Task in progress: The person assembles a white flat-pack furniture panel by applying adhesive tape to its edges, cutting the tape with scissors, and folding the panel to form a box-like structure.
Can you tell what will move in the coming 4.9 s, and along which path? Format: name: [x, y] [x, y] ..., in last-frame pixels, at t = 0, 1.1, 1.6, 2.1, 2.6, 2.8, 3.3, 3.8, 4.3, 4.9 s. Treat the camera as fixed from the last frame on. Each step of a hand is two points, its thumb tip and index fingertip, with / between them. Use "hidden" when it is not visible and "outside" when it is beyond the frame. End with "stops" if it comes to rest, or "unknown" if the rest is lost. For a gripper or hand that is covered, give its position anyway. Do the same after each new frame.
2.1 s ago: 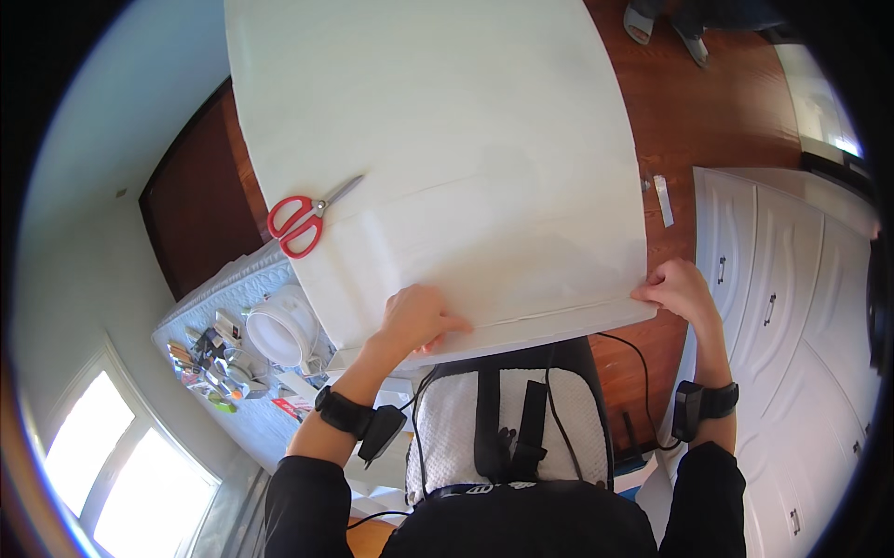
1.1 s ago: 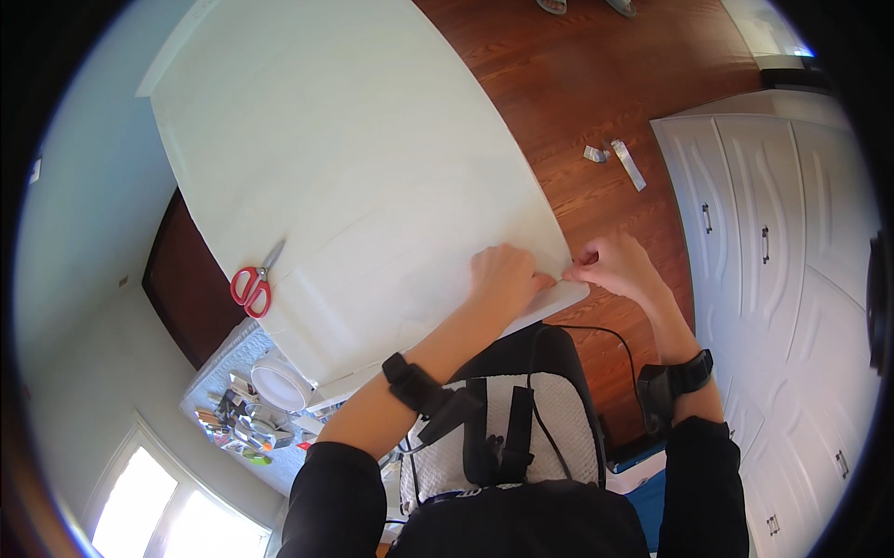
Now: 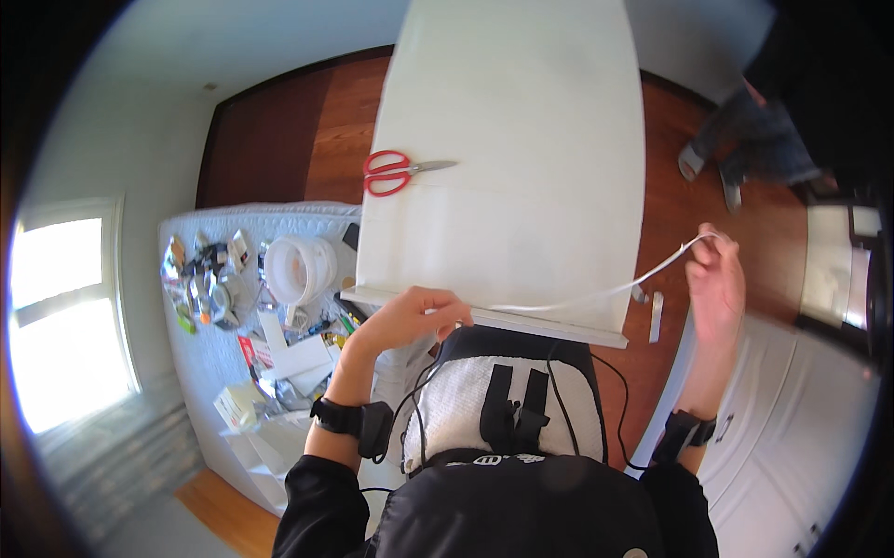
long thin white adhesive strip: [559, 306] [295, 343] [226, 369] [178, 387] [172, 315] [181, 362] [184, 436] [213, 489] [189, 449] [171, 397]
left hand: [459, 308]/[463, 324] [309, 386]/[332, 379] [222, 410]/[250, 435] [125, 400]/[125, 369] [127, 415]/[119, 385] [140, 428]/[123, 412] [188, 425]/[175, 415] [174, 452]/[163, 448] [180, 441]/[172, 437] [172, 393]/[169, 394]
right hand: [731, 250]/[711, 231] [374, 427]/[352, 426] [285, 418]/[281, 415] [236, 380]/[244, 379] [235, 333]/[239, 327] [222, 349]/[220, 344] [171, 423]/[164, 412] [185, 434]/[175, 424] [181, 440]/[174, 426] [172, 407]/[165, 397]

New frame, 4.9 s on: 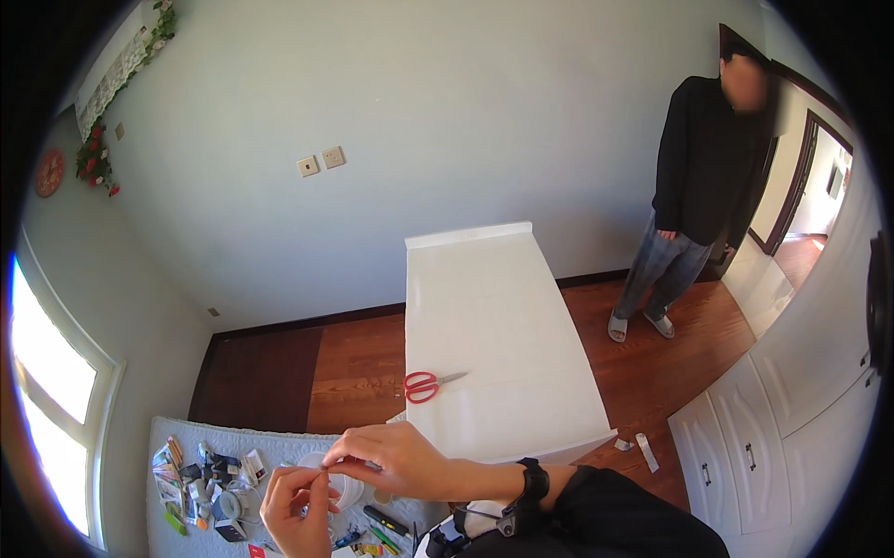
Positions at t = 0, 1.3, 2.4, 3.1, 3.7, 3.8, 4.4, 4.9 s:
long thin white adhesive strip: [330, 472] [317, 454] [321, 473] [322, 469] [309, 454] [303, 446] [308, 434] [306, 430]
left hand: [320, 477]/[318, 477] [307, 455]/[302, 449] [310, 476]/[310, 471] [326, 482]/[320, 476] [325, 476]/[331, 473] [320, 474]/[331, 474] [322, 483]/[332, 482] [332, 495]/[332, 491]
right hand: [335, 473]/[335, 462] [321, 441]/[309, 434] [321, 462]/[317, 458] [334, 467]/[324, 464] [337, 460]/[328, 460] [335, 463]/[320, 462] [349, 475]/[326, 468] [349, 460]/[343, 453]

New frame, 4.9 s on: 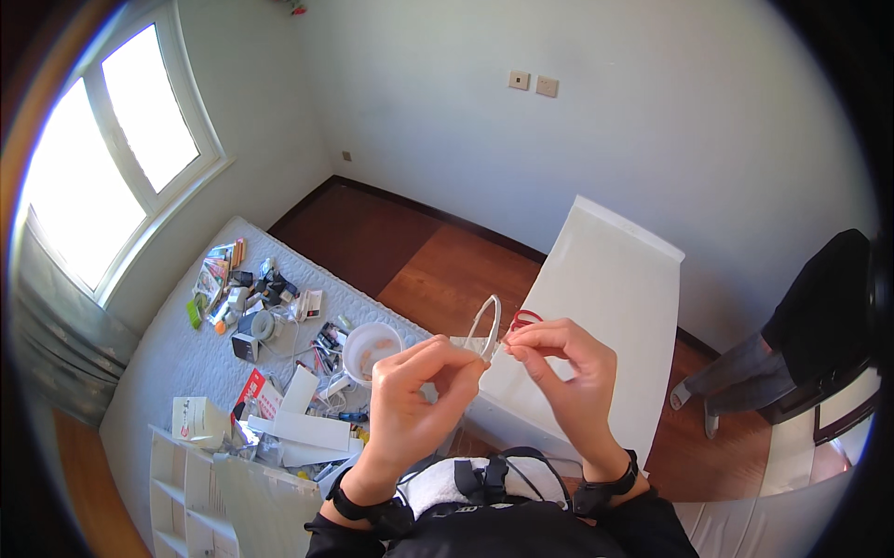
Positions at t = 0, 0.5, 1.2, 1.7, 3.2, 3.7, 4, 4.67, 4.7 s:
long thin white adhesive strip: [492, 299] [401, 344] [400, 336] [405, 336] [418, 296] [407, 292] [407, 290] [468, 261] [440, 271]
left hand: [469, 374]/[474, 371] [477, 370]/[478, 366] [481, 373]/[486, 365] [477, 373]/[482, 364] [476, 374]/[483, 371] [469, 370]/[481, 368] [465, 372]/[475, 371] [449, 368]/[455, 364] [450, 368]/[455, 365]
right hand: [515, 350]/[515, 340] [497, 365]/[497, 355] [500, 361]/[499, 358] [499, 361]/[496, 358] [490, 362]/[496, 355] [486, 364]/[484, 354] [483, 360]/[478, 351] stops

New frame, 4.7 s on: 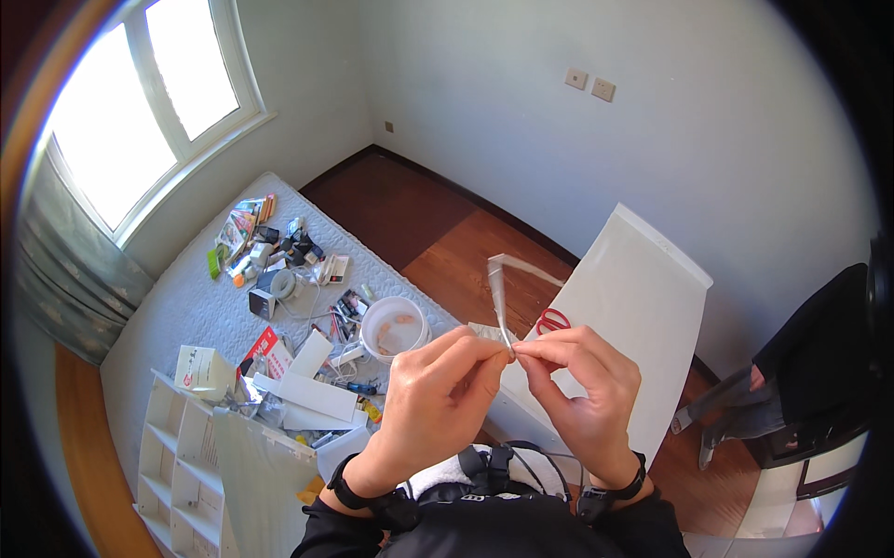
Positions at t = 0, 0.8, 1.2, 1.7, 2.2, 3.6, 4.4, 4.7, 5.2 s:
long thin white adhesive strip: [499, 259] [436, 312] [432, 302] [438, 303] [456, 273] [604, 288] [598, 310] [599, 305] [607, 305]
right hand: [523, 358]/[526, 345] [510, 363]/[517, 364] [513, 361]/[519, 360] [519, 361]/[525, 360] [525, 361]/[535, 358] [531, 355]/[532, 357] [516, 367]/[522, 364] [516, 371]/[521, 369] [516, 375]/[527, 372]

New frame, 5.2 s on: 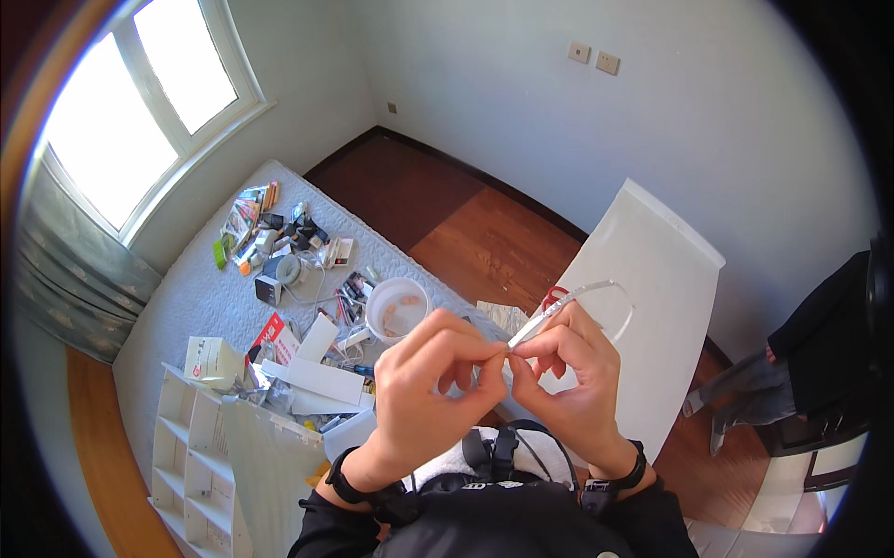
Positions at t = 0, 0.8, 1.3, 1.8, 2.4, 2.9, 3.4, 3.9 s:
long thin white adhesive strip: [609, 283] [605, 265] [609, 239] [626, 296] [624, 292] [628, 277] [638, 291] [633, 264]
left hand: [491, 359]/[490, 354] [488, 366]/[510, 341] [477, 346]/[478, 331] [488, 351]/[495, 333] [486, 352]/[494, 338] [491, 351]/[488, 345] stops
right hand: [511, 359]/[522, 356] [520, 351]/[528, 353] [516, 349]/[523, 345] [511, 345]/[512, 341] stops

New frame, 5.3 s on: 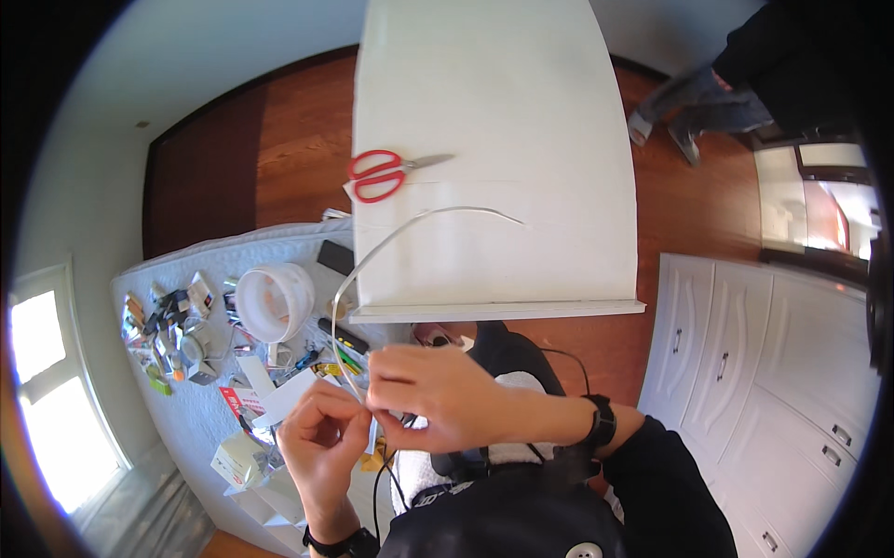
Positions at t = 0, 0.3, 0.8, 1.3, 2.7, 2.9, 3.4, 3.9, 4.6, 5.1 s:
long thin white adhesive strip: [374, 251] [381, 256] [391, 269] [486, 362] [503, 307] [512, 310] [519, 313] [513, 315] [503, 315] [503, 312]
left hand: [366, 413]/[357, 412] [408, 397]/[401, 398] [434, 403]/[440, 390] [426, 382]/[430, 359] [461, 305]/[443, 318] [490, 306]/[466, 317] [493, 312]/[471, 321] [490, 313]/[470, 323] [451, 315]/[426, 323] [384, 311]/[360, 321]
right hand: [384, 413]/[388, 407] [430, 394]/[437, 386] [441, 389]/[462, 373] [495, 327]/[466, 354] [613, 300]/[616, 305] [624, 301]/[628, 305] [621, 307]/[628, 314] [619, 310]/[630, 312] [620, 312]/[632, 313] [623, 309]/[638, 310]

